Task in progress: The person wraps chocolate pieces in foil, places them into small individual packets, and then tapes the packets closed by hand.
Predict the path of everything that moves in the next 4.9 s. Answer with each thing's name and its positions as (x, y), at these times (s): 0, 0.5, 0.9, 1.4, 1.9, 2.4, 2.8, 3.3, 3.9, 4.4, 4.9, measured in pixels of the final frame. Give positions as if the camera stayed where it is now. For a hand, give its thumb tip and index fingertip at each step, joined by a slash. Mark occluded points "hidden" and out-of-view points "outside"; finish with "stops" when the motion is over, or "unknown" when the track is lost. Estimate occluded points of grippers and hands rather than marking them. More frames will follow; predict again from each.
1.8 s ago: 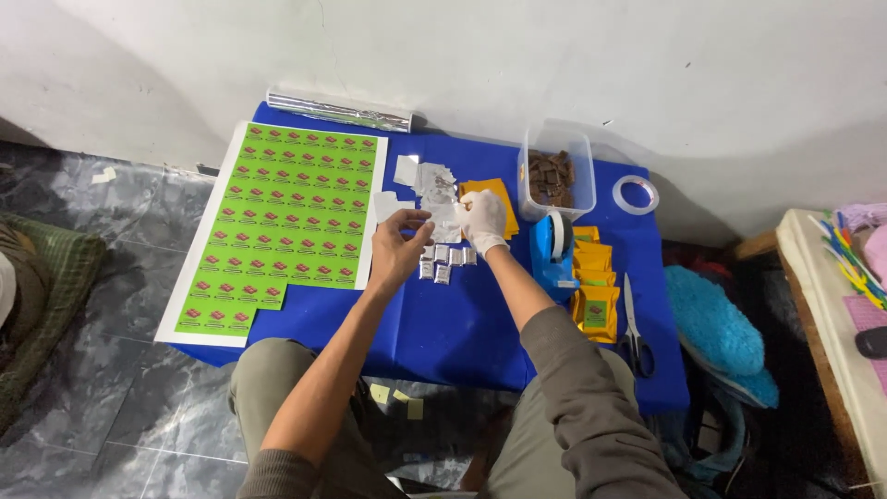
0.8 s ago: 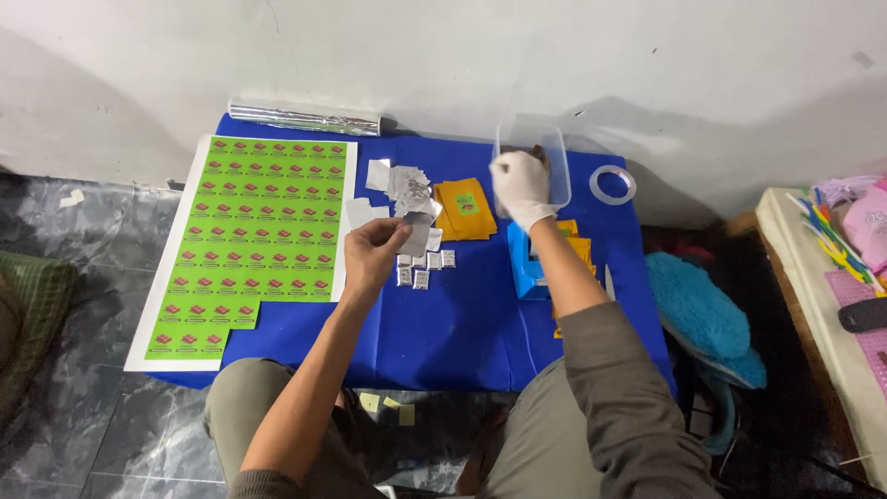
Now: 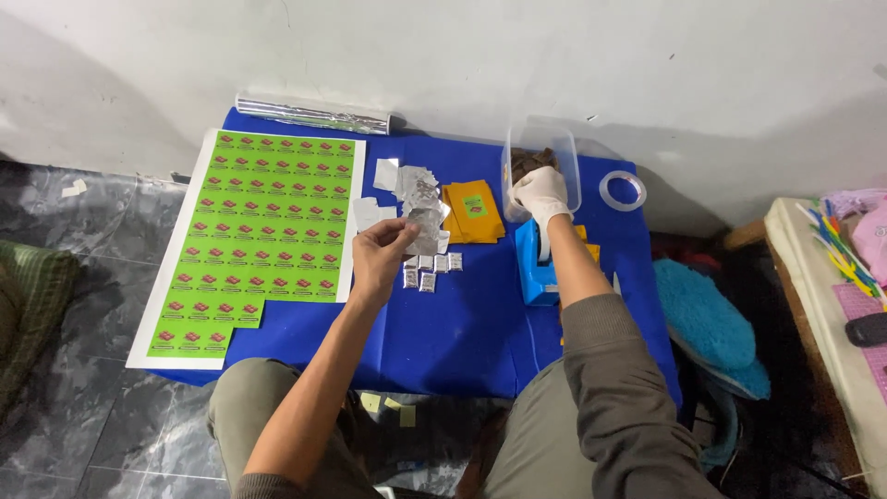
brown chocolate piece: hidden (533, 180) (468, 214) (437, 216) (435, 219) (433, 222) (438, 225) hidden hidden hidden hidden
left hand: (421, 227)/(414, 222) (421, 225)/(415, 223) (420, 226)/(417, 222) (427, 230)/(419, 219) (437, 236)/(428, 224) (436, 236)/(429, 223) (432, 236)/(427, 223) stops
right hand: (515, 194)/(511, 192) (527, 183)/(531, 173) (469, 207)/(465, 190) (428, 228)/(433, 210) (432, 233)/(434, 206) (437, 231)/(437, 213) (435, 234)/(434, 214) (435, 231)/(430, 217) (426, 232)/(431, 214) (427, 232)/(432, 212) (429, 246)/(427, 216)

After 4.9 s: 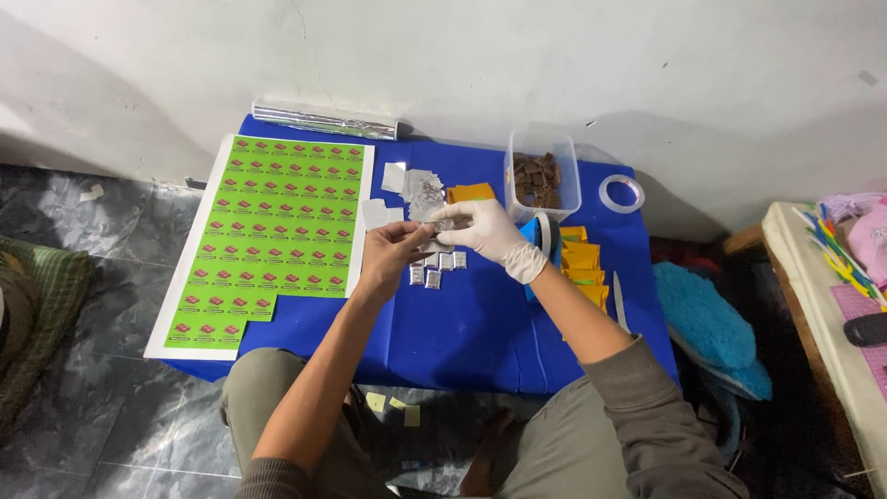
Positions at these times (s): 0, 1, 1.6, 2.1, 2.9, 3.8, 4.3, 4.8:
left hand: (435, 227)/(430, 231) (438, 226)/(437, 230) (437, 227)/(432, 230) (444, 235)/(426, 220) (448, 242)/(430, 216) (429, 223)/(423, 217) stops
right hand: (435, 240)/(433, 211) (436, 227)/(443, 213) (434, 226)/(440, 216) (426, 226)/(433, 227) (427, 230)/(435, 232) (455, 229)/(436, 203) (434, 233)/(434, 227) (431, 231)/(436, 221)

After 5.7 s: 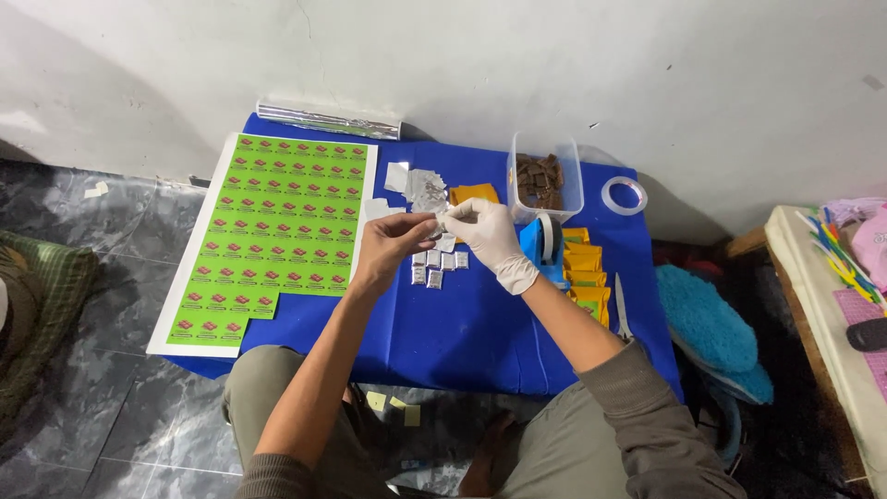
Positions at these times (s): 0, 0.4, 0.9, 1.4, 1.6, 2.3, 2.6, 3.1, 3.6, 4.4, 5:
left hand: (440, 223)/(435, 215) (437, 229)/(432, 215) (437, 231)/(434, 213) (438, 232)/(433, 213) (439, 231)/(434, 212) (443, 232)/(435, 213) (444, 233)/(435, 214) (448, 234)/(444, 243) (441, 230)/(436, 232) (435, 222)/(428, 224) (451, 239)/(440, 237)
right hand: (439, 220)/(446, 215) (437, 218)/(444, 212) (441, 212)/(451, 197) (445, 205)/(460, 196) (445, 208)/(458, 196) (447, 206)/(460, 193) (441, 209)/(454, 194) (447, 202)/(458, 195) (439, 210)/(445, 205) (433, 218)/(435, 215) (437, 217)/(439, 216)

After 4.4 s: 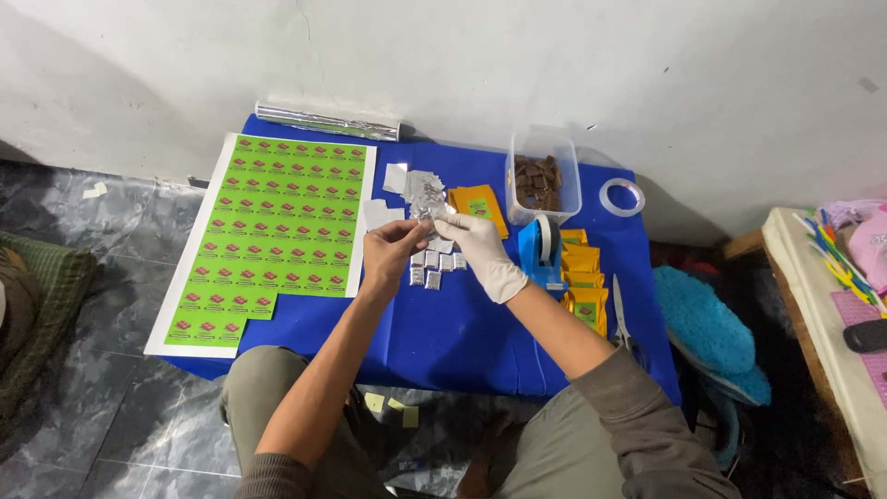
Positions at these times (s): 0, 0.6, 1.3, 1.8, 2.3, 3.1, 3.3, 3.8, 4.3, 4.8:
silver foil wrapper: (431, 222) (442, 228) (443, 235) (445, 233) (442, 231) (447, 238) (447, 238) (441, 230) stops
left hand: (433, 223)/(426, 225) (449, 241)/(438, 238) (452, 248)/(442, 245) (448, 247)/(441, 243) (448, 244)/(438, 242) (451, 250)/(428, 213) (451, 249)/(429, 207) (449, 242)/(428, 202) (449, 241)/(443, 214) (452, 241)/(442, 219)

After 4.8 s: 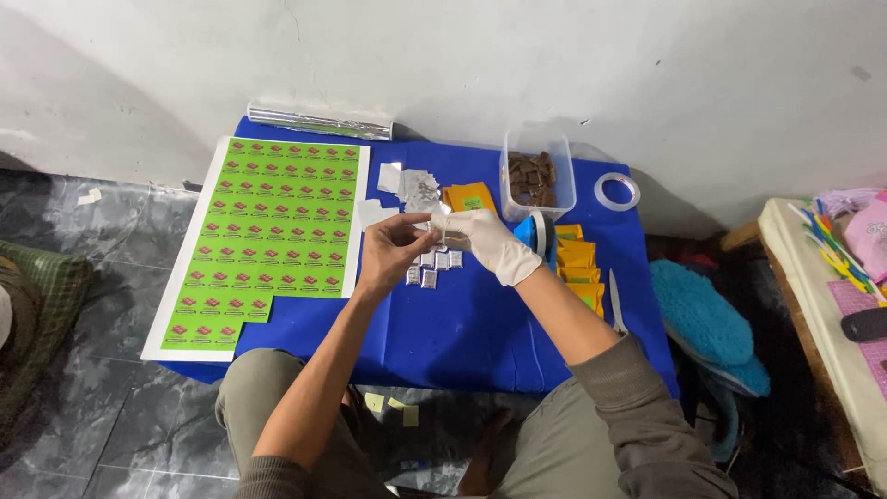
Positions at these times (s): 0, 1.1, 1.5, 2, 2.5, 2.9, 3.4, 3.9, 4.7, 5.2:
silver foil wrapper: (438, 225) (437, 227) (430, 229) (418, 220) (425, 227) (436, 238) (439, 240) (448, 242) (434, 233) (437, 231)
left hand: (447, 239)/(437, 217) (446, 240)/(434, 224) (448, 243)/(437, 223) (431, 224)/(424, 216) (436, 241)/(430, 239) (444, 250)/(438, 248) (448, 256)/(442, 250) (450, 255)/(443, 246) (444, 249)/(427, 218) (445, 247)/(433, 220)
right hand: (418, 217)/(422, 222) (423, 217)/(429, 223) (422, 222)/(428, 225) (420, 236)/(432, 229) (425, 223)/(433, 218) stops

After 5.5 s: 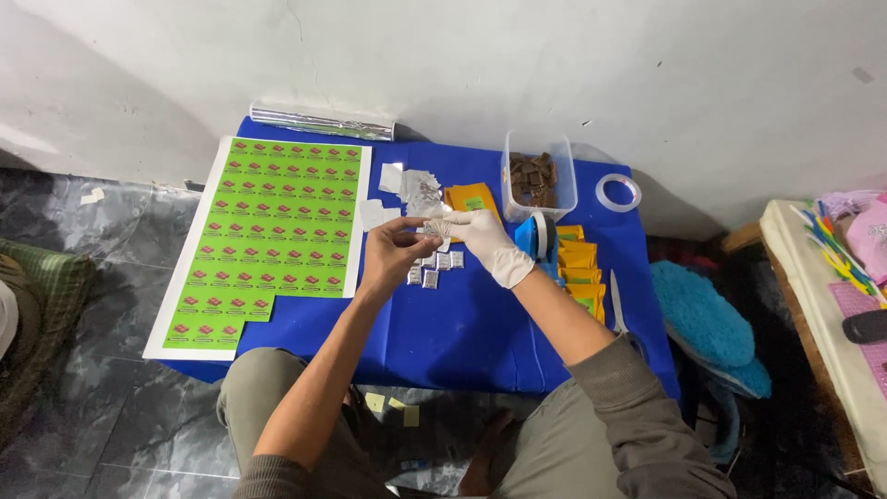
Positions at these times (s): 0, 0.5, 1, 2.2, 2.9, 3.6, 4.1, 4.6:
silver foil wrapper: (435, 229) (433, 231) (437, 228) (439, 256) (447, 278) stops
left hand: (445, 243)/(431, 223) (444, 244)/(431, 234) (441, 237)/(433, 221) (441, 257)/(437, 246) (428, 291)/(428, 265) (428, 288)/(424, 262) (429, 290)/(427, 271) (438, 292)/(436, 276)
right hand: (425, 224)/(431, 220) (426, 220)/(431, 218) (429, 224)/(434, 223) (437, 257)/(442, 250) (447, 277)/(451, 265) (445, 282)/(449, 271) (455, 239)/(456, 234) (432, 211)/(447, 209)

